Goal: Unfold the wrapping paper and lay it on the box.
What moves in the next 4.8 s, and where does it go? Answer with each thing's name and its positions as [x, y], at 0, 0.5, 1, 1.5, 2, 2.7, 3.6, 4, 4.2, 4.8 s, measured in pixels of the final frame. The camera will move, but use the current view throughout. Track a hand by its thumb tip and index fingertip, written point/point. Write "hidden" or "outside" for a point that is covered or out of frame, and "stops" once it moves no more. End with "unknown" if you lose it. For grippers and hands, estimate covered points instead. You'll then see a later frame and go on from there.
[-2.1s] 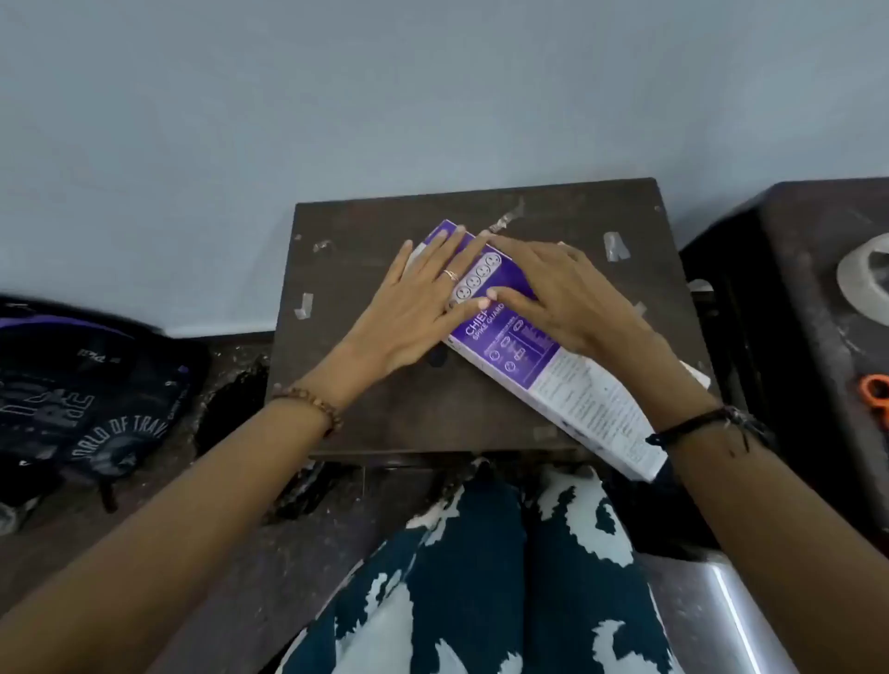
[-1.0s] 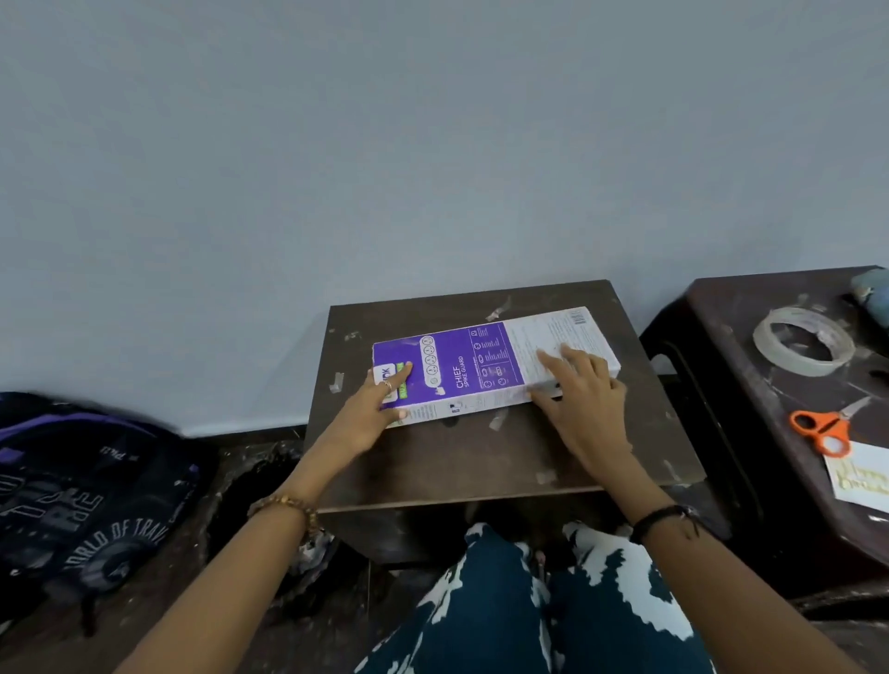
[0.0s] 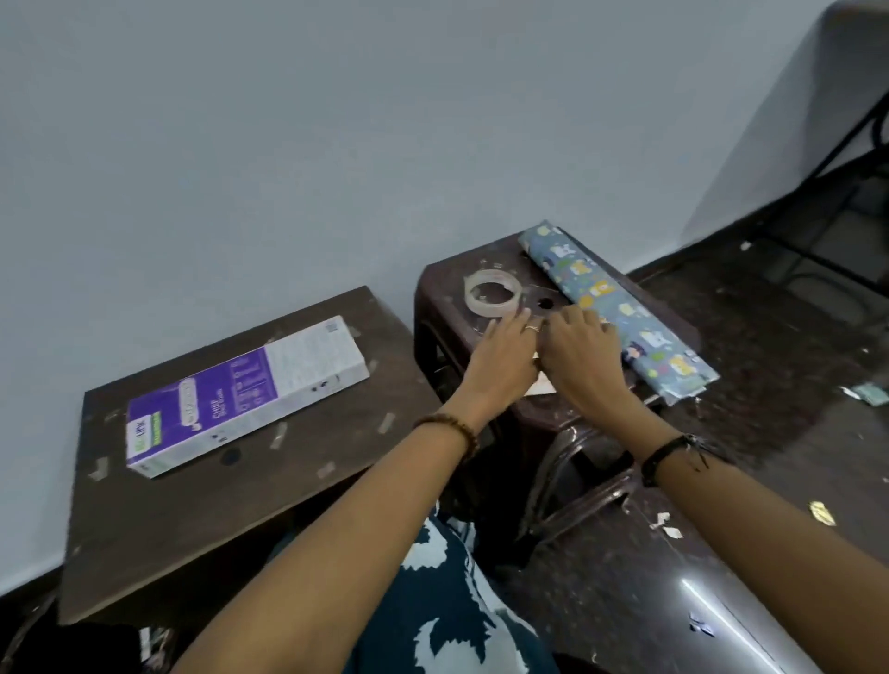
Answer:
blue animal-print wrapping paper: [614, 306] [607, 303] [423, 302] [217, 425] [253, 429] [235, 456] [268, 420] [264, 411] [251, 430] [237, 415]
left hand: [529, 356]/[539, 317] [586, 369]/[586, 330] [407, 340]/[415, 333] [214, 453]/[197, 433] [215, 442]/[177, 442] [120, 511]/[73, 479] [169, 497]/[185, 488] [150, 455]/[173, 442] [136, 487]/[148, 479] [147, 490]/outside
right hand: [553, 347]/[562, 348] [659, 391]/[646, 363] [463, 348]/[463, 333] [220, 482]/[245, 430] [246, 447]/[252, 484] [295, 391]/[301, 437] [162, 487]/[182, 448] [148, 548]/[142, 512] [169, 541]/[201, 493] [204, 523]/[196, 517]

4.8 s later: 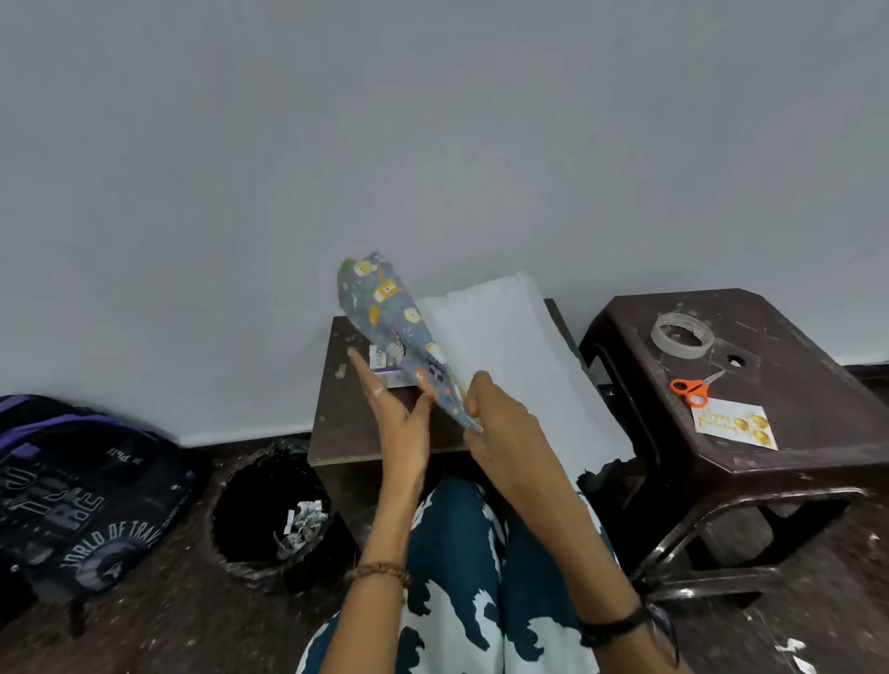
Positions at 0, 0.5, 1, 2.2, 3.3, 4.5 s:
purple and white box: [388, 364] [388, 364] [388, 364] [388, 364] [460, 366] [485, 363]
blue animal-print wrapping paper: [472, 359] [453, 353] [496, 90] [462, 291] [453, 314] [467, 301]
left hand: [428, 383]/[356, 342] [419, 362]/[419, 353] [339, 144]/[364, 137] [423, 301]/[418, 275] [414, 328]/[434, 294] [379, 396]/[386, 381]
right hand: [470, 416]/[475, 407] [485, 411]/[474, 371] [611, 125]/[554, 37] [465, 412]/[456, 376] [436, 412]/[444, 349] [472, 412]/[489, 326]

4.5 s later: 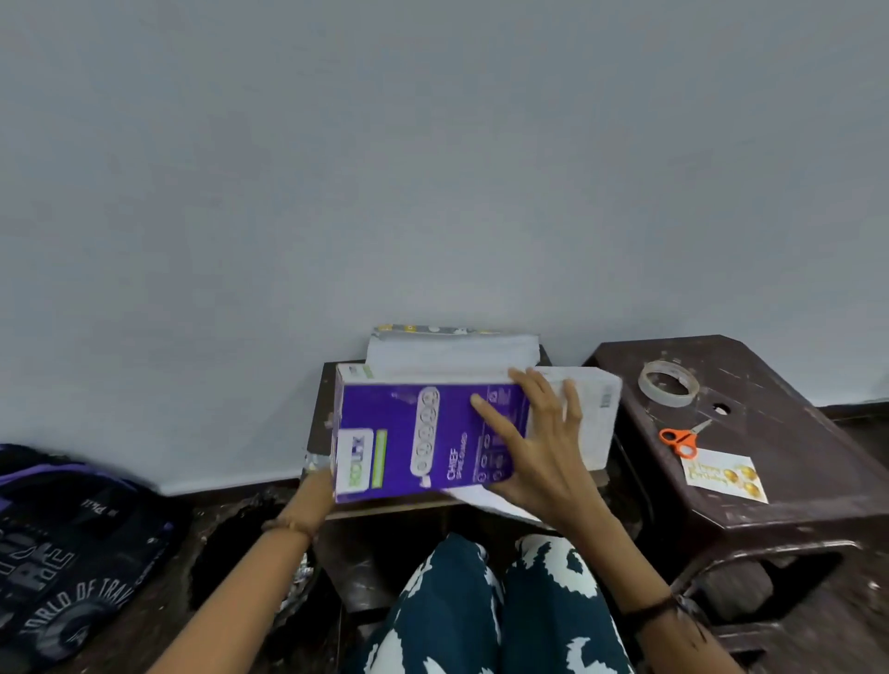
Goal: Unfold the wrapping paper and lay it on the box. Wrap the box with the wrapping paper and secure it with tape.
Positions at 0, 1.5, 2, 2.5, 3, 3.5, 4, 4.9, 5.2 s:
purple and white box: [475, 431] [457, 406] [460, 415] [460, 411] [452, 423] [453, 412] [443, 398] [424, 404] hidden
blue animal-print wrapping paper: [458, 350] [471, 519] [461, 517] [461, 517] [460, 490] [448, 476] [444, 451] stops
left hand: [369, 452]/[377, 435] [456, 483]/[459, 466] [436, 419]/[429, 392] [449, 457]/[438, 397] [441, 468]/[437, 403] [439, 458]/[432, 394] [423, 425]/[413, 408] [425, 420]/[405, 414] [418, 438]/[431, 432]
right hand: [464, 471]/[480, 387] [456, 445]/[443, 386] [454, 461]/[450, 398] [463, 379]/[463, 342] [466, 336]/[473, 342] [448, 386]/[455, 363] [468, 415]/[466, 401] [465, 419]/[460, 415] [462, 423]/[458, 426]

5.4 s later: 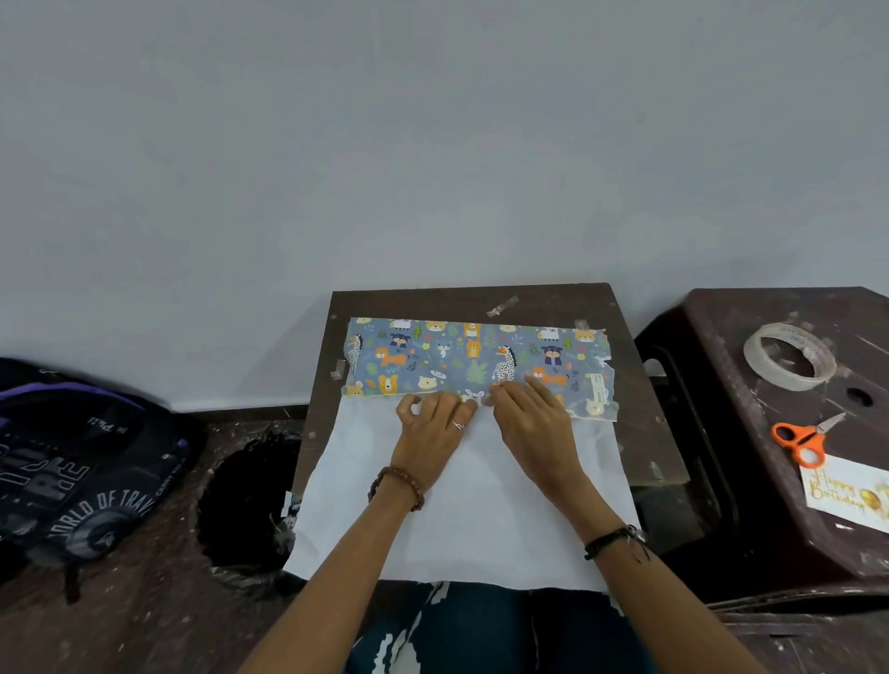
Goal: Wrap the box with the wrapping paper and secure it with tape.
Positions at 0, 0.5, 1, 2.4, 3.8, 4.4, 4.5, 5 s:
blue animal-print wrapping paper: [472, 417] [479, 419] [476, 410] [468, 457] [485, 450] [470, 455] [470, 458] [473, 462]
left hand: [442, 409]/[462, 397] [467, 394]/[466, 359] [463, 384]/[425, 339] [559, 590]/[536, 540] [438, 363]/[429, 342] [444, 367]/[424, 340] [441, 369]/[416, 341] [454, 454]/[442, 374]
right hand: [504, 396]/[495, 397] [504, 392]/[512, 367] [504, 387]/[512, 364] [514, 420]/[515, 398] [552, 344]/[576, 344] [483, 368]/[511, 342] stops

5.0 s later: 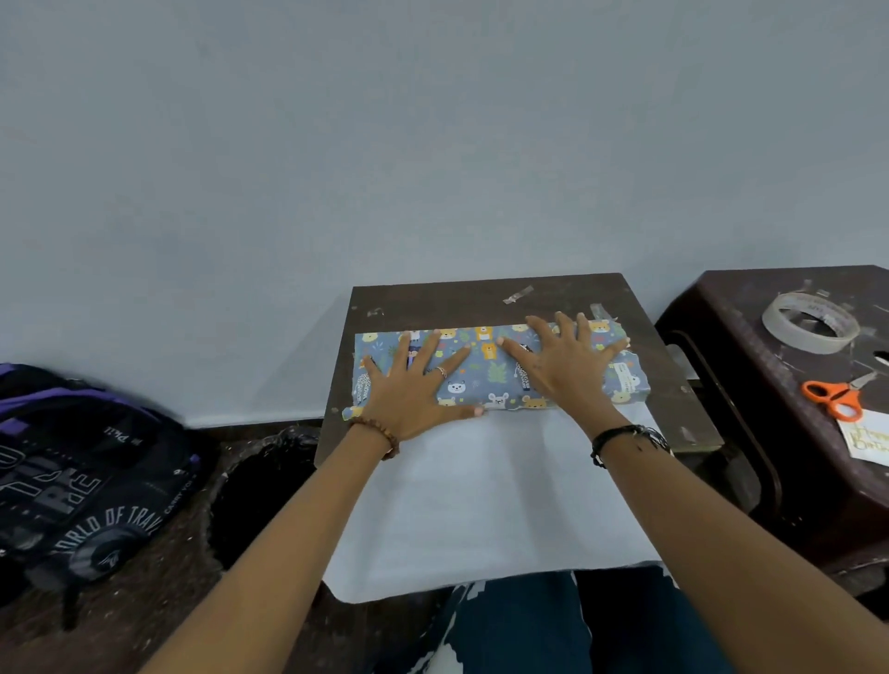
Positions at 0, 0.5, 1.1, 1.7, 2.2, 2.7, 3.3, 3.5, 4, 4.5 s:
left hand: [480, 409]/[463, 341] [531, 400]/[521, 327] [540, 402]/[525, 327] [483, 357]/[470, 328] [387, 376]/[353, 361] [391, 374]/[365, 389] [376, 375]/[370, 395] [373, 372]/[357, 384] [472, 421]/[474, 387] [518, 477]/[517, 458]
right hand: [504, 339]/[528, 318] [562, 361]/[606, 333] [583, 352]/[629, 335] [584, 356]/[635, 335] [583, 354]/[631, 338] [582, 356]/[627, 343] [599, 362]/[623, 355] [609, 360]/[623, 338] [506, 401]/[489, 386] [499, 404]/[495, 380]

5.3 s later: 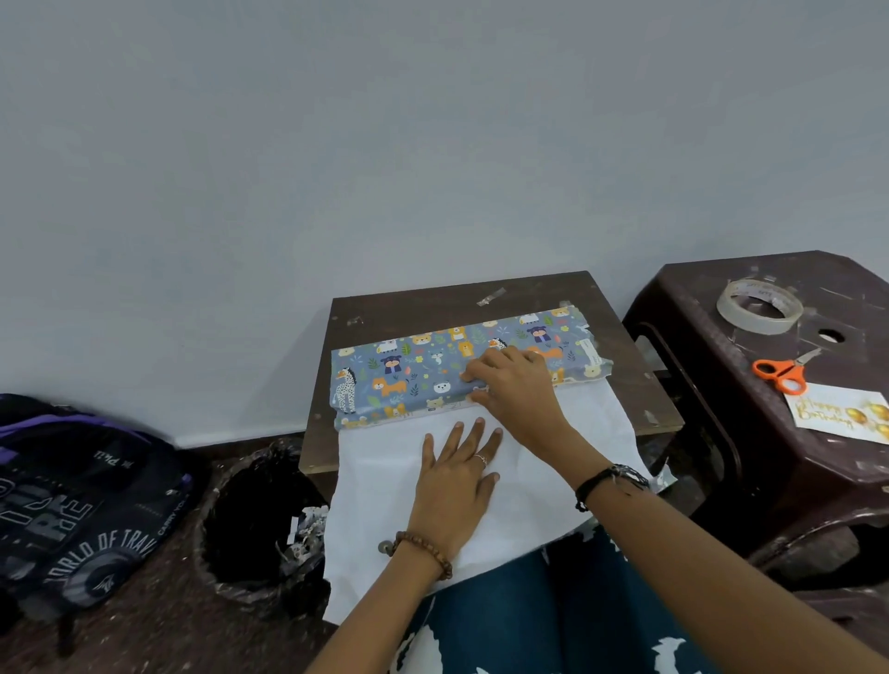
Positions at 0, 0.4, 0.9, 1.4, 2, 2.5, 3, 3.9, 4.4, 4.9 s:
roll of clear tape: [760, 306] [760, 306] [760, 306] [760, 306] [760, 306] [760, 306] [760, 306] [690, 290] [611, 319] [617, 330]
left hand: [499, 458]/[497, 417] [495, 460]/[495, 418] [490, 459]/[494, 413] [415, 437]/[419, 425] [440, 435]/[423, 423] [440, 412]/[431, 388] [458, 384]/[453, 358] [459, 354]/[463, 346] stops
right hand: [474, 399]/[472, 383] [465, 401]/[465, 382] [468, 400]/[468, 380] [468, 398]/[469, 381] [468, 400]/[470, 381] [463, 393]/[471, 369] [522, 367]/[515, 358] [682, 306]/[694, 301] [598, 331]/[607, 334] [612, 338]/[606, 327]

